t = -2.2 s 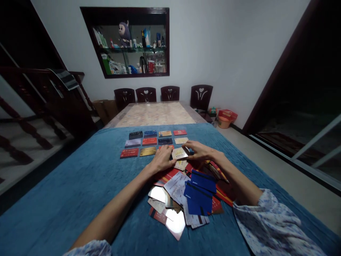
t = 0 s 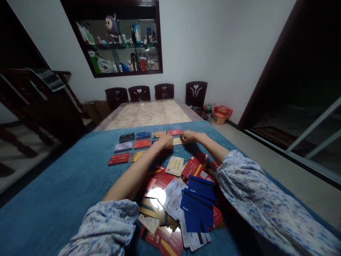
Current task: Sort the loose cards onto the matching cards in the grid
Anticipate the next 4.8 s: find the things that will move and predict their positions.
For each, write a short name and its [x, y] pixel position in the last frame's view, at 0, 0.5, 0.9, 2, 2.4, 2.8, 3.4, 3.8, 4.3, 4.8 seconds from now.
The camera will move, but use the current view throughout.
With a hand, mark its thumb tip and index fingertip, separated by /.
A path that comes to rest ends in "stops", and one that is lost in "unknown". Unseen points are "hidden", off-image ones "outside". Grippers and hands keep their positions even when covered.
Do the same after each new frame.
blue card with white lettering: [201, 187] [201, 187] [201, 187] [201, 187] [201, 187] [199, 187] [203, 183] [201, 176] [199, 169] [202, 171]
left hand: [170, 146]/[171, 144] [171, 147]/[172, 142] [172, 148]/[174, 144] [182, 168]/[184, 166] [188, 180]/[191, 177] [195, 193]/[193, 183] [194, 184]/[191, 184] [189, 177]/[191, 179] [186, 174]/[190, 176] [187, 170]/[192, 167]
right hand: [184, 144]/[182, 142] [182, 143]/[182, 142] [184, 143]/[181, 138] [199, 165]/[200, 165] [204, 176]/[204, 175] [205, 192]/[200, 182] [212, 191]/[201, 181] [214, 175]/[207, 177] [208, 169]/[206, 169] [204, 166]/[200, 164]

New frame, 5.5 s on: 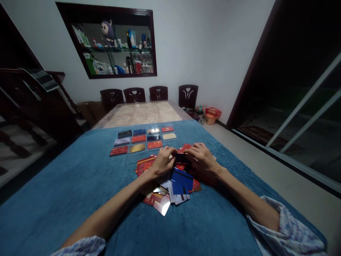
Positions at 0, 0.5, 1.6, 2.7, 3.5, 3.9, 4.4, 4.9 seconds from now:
blue card with white lettering: [182, 158] [182, 156] [181, 153] [177, 153] [155, 146] [146, 138] [140, 133] [140, 132]
left hand: [174, 158]/[178, 156] [171, 160]/[179, 152] [172, 159]/[177, 148] [168, 160]/[172, 149] [149, 152]/[151, 145] [142, 145]/[143, 139] [137, 138]/[138, 134] [137, 136]/[138, 133]
right hand: [186, 155]/[183, 154] [189, 158]/[184, 151] [186, 157]/[184, 147] [184, 159]/[179, 149] [164, 150]/[159, 142] [154, 142]/[151, 136] [148, 137]/[147, 134] [147, 134]/[146, 131]

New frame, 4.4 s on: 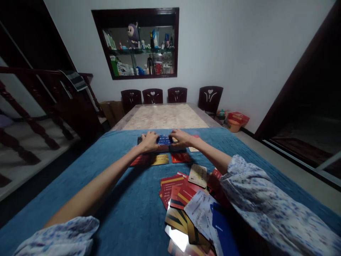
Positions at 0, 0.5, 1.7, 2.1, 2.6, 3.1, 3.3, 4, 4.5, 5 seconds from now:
left hand: [159, 146]/[160, 140] [157, 142]/[159, 137] [155, 143]/[157, 140] [155, 143]/[157, 139] [156, 138]/[159, 133] [166, 142]/[166, 144] [169, 146]/[170, 149] [188, 168]/[185, 170] [202, 180]/[193, 175] [192, 174]/[192, 173]
right hand: [172, 145]/[170, 141] [169, 141]/[168, 137] [167, 143]/[166, 138] [166, 143]/[165, 139] [169, 140]/[166, 133] [183, 141]/[179, 143] [188, 146]/[185, 148] [199, 169]/[197, 164] [203, 170]/[198, 166] [202, 173]/[197, 169]

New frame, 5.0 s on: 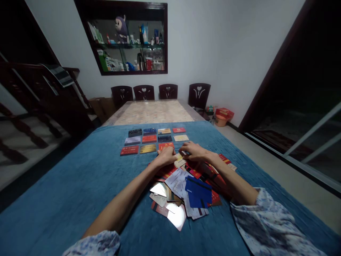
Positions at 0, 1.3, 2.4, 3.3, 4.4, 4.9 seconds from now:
cream card with gold print: [178, 156] [179, 154] [180, 151] [181, 141] [181, 136] [181, 137]
left hand: [174, 158]/[175, 158] [170, 151]/[172, 152] [176, 159]/[175, 150] [177, 150]/[176, 146] [175, 141]/[175, 140] [174, 141]/[175, 141]
right hand: [183, 157]/[180, 155] [183, 160]/[177, 150] [187, 156]/[181, 147] [189, 149]/[187, 144] [188, 140]/[185, 138] [187, 139]/[185, 139]

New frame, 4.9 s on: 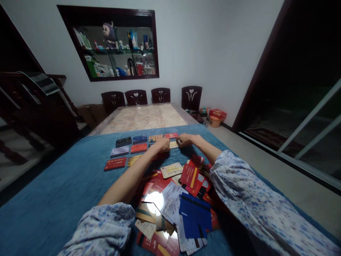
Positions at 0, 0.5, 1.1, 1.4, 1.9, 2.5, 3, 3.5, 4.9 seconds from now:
red card with yellow stripe: [192, 177] [192, 177] [192, 177] [192, 177] [192, 177] [194, 178] [195, 175] [192, 172] [191, 166]
left hand: [167, 149]/[168, 149] [169, 151]/[170, 147] [168, 152]/[169, 151] [172, 160]/[172, 159] [193, 182]/[188, 177] [197, 187]/[189, 184] [192, 182]/[189, 186] [185, 173]/[187, 178] [181, 173]/[186, 165]
right hand: [181, 147]/[179, 146] [180, 146]/[179, 145] [184, 147]/[181, 146] [188, 155]/[186, 155] [200, 175]/[183, 166] [200, 180]/[190, 173] [199, 176]/[193, 174] [202, 167]/[195, 166] [199, 171]/[190, 162]

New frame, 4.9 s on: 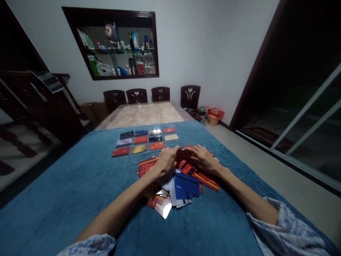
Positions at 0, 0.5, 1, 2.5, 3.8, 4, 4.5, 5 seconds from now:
red card with yellow stripe: [184, 154] [185, 153] [185, 152] [155, 155] [123, 152] stops
left hand: [175, 158]/[180, 152] [175, 156]/[180, 150] [175, 156]/[180, 150] [145, 162]/[150, 153] [113, 158]/[121, 150] stops
right hand: [191, 157]/[184, 150] [190, 158]/[185, 148] [191, 156]/[186, 146] [160, 162]/[157, 151] [127, 156]/[128, 149] [127, 157]/[129, 151] [127, 157]/[128, 152] [128, 155]/[129, 151]

